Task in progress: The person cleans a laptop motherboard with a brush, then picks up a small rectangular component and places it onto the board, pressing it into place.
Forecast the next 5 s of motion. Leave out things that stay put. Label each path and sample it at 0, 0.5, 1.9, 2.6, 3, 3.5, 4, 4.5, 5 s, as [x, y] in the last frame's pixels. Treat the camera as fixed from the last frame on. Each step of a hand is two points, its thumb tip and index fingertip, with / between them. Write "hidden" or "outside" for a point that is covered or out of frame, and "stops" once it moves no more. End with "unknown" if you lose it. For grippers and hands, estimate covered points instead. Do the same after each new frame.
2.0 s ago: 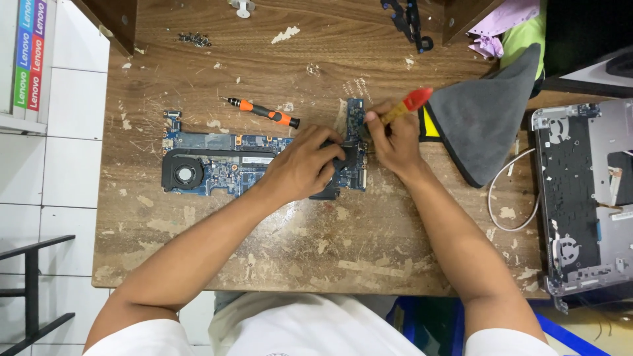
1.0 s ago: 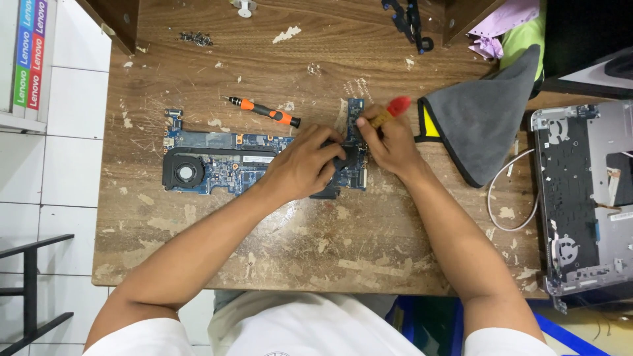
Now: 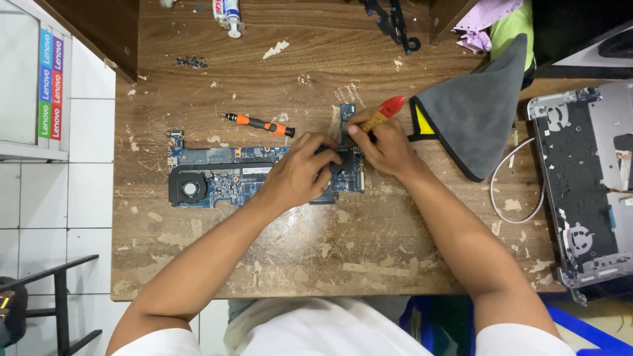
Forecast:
blue laptop motherboard: [263, 173] [263, 173] [260, 182] [272, 180] [302, 188] stops
wooden brush with red tip: [376, 119] [370, 116] [407, 110] [415, 101] [421, 100] [413, 131] [382, 136] [399, 134] [378, 138]
left hand: [326, 165]/[333, 167] [327, 165]/[335, 167] [270, 216]/[277, 149] [287, 160]/[289, 147] [316, 158]/[292, 121] [320, 163]/[317, 136] stops
right hand: [350, 126]/[345, 129] [348, 126]/[343, 131] [382, 105]/[373, 107] [387, 101]/[380, 107] [390, 99]/[384, 105] [379, 118]/[376, 107] [351, 121]/[348, 115] [368, 118]/[363, 108] [349, 126]/[345, 116]

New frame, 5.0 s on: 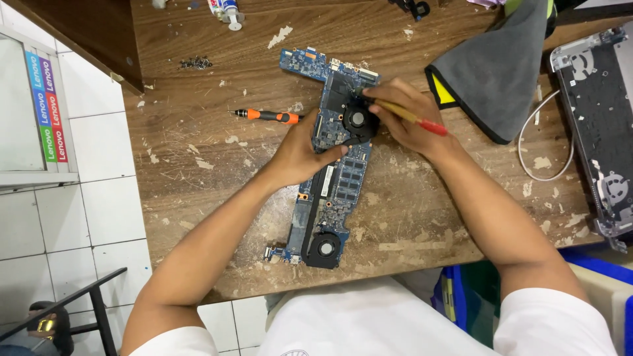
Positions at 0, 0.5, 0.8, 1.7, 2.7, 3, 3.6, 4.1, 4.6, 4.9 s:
blue laptop motherboard: [333, 172] [333, 173] [335, 168] [336, 158] [333, 162] [334, 161] [343, 162] [349, 159] [337, 155] [340, 147]
wooden brush with red tip: [403, 113] [423, 98] [425, 105] [414, 148] [409, 136] [395, 149] [386, 129] [376, 142] [384, 140] [384, 140]
silver and black laptop chassis: [603, 131] [603, 131] [603, 131] [603, 131] [603, 131] [603, 131] [603, 131] [603, 131] [603, 131] [602, 95]
left hand: [344, 145]/[339, 119] [349, 148]/[340, 107] [347, 139]/[338, 105] [342, 141]/[324, 102] [347, 144]/[312, 95] [346, 144]/[312, 97] [343, 145]/[333, 109] [349, 147]/[338, 114] [333, 141]/[307, 120] [341, 127]/[310, 120]
right hand: [371, 105]/[364, 94] [381, 98]/[375, 85] [379, 102]/[375, 91] [372, 142]/[367, 132] [383, 138]/[380, 135] [369, 151]/[365, 145] [385, 155]/[402, 160] [409, 174]/[408, 146] [544, 140]/[591, 106] [620, 151]/[619, 160]

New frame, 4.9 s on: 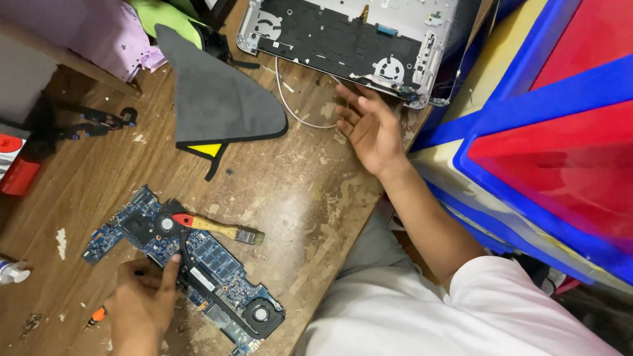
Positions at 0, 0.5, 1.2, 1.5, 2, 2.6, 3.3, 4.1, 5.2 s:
silver and black laptop chassis: [351, 42] [377, 46] [413, 40] [389, 40] [384, 39] [380, 42] [407, 68] [311, 126] [311, 126]
small rectangular metal shield: hidden hidden hidden hidden hidden [371, 82] [272, 166] [172, 250] [206, 269]
left hand: [177, 257]/[153, 273] [276, 152]/[269, 137] [318, 70]/[320, 45] [353, 79]/[355, 60] [368, 78]/[364, 76] [365, 88]/[371, 65] [262, 181]/[256, 166] [181, 268]/[164, 258] [191, 278]/[183, 275]
right hand: [360, 101]/[367, 106] [392, 89]/[383, 84] [457, 62]/[398, 61] [456, 65]/[393, 69] [461, 68]/[398, 69] [447, 78]/[396, 80] [412, 118]/[395, 116] [195, 281]/[166, 231] [231, 278]/[195, 265]

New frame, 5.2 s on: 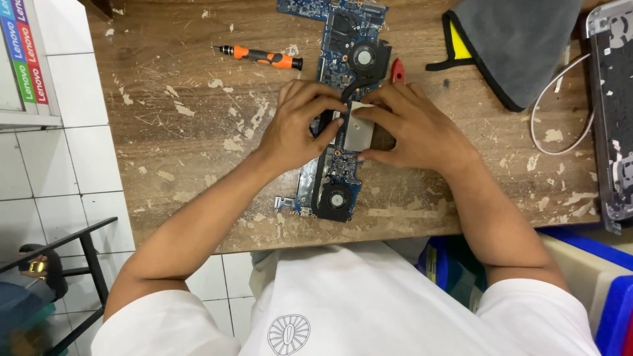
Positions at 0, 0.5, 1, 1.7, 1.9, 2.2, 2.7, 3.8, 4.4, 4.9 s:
left hand: [340, 120]/[343, 111] [347, 135]/[350, 112] [352, 140]/[352, 101] [351, 140]/[352, 104] [351, 140]/[353, 103] [350, 140]/[353, 104] [352, 142]/[353, 106] [352, 142]/[355, 105] [351, 145]/[355, 103] [351, 148]/[356, 103]
right hand: [363, 153]/[357, 114] [364, 158]/[358, 116] [370, 158]/[358, 113] [371, 157]/[359, 114] [370, 158]/[359, 115] [371, 158]/[359, 114] [371, 158]/[359, 115] [381, 130]/[369, 94] [378, 114]/[375, 105] [376, 115]/[376, 107]

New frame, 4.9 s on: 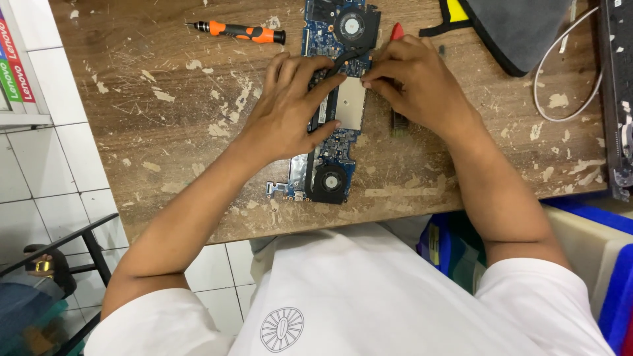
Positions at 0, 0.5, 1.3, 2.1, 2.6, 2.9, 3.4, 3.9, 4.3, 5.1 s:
left hand: [340, 126]/[342, 76] [341, 122]/[340, 78] [342, 124]/[341, 82] [341, 125]/[340, 79] [340, 127]/[339, 82] [342, 128]/[338, 76] [343, 128]/[334, 84] [348, 119]/[347, 74] [361, 131]/[355, 73] [356, 130]/[354, 76]
right hand: [365, 88]/[364, 79] [355, 118]/[367, 88] [358, 115]/[373, 96] [367, 84]/[370, 76] [360, 110]/[368, 80] [365, 111]/[368, 78] [366, 132]/[362, 93] [372, 100]/[374, 80] [377, 79]/[369, 83] [401, 68]/[397, 67]

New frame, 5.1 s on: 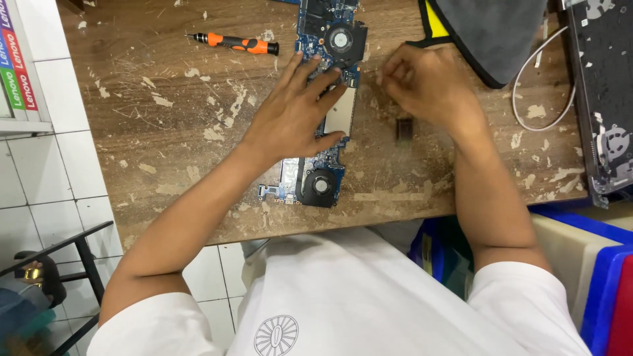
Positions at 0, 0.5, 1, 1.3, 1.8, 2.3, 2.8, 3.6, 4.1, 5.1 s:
left hand: [346, 137]/[344, 86] [336, 136]/[339, 98] [334, 139]/[341, 97] [329, 143]/[343, 93] [329, 141]/[341, 90] [339, 139]/[330, 92] [340, 142]/[346, 85] [338, 137]/[342, 85] [321, 133]/[326, 87] [322, 134]/[338, 91]
right hand: [388, 79]/[384, 78] [347, 125]/[366, 124] [363, 120]/[368, 131] [351, 128]/[368, 132] [340, 127]/[355, 127] [354, 106]/[361, 99] [365, 92]/[357, 93] [355, 102]/[348, 107] [346, 131]/[348, 89] [335, 122]/[347, 112]

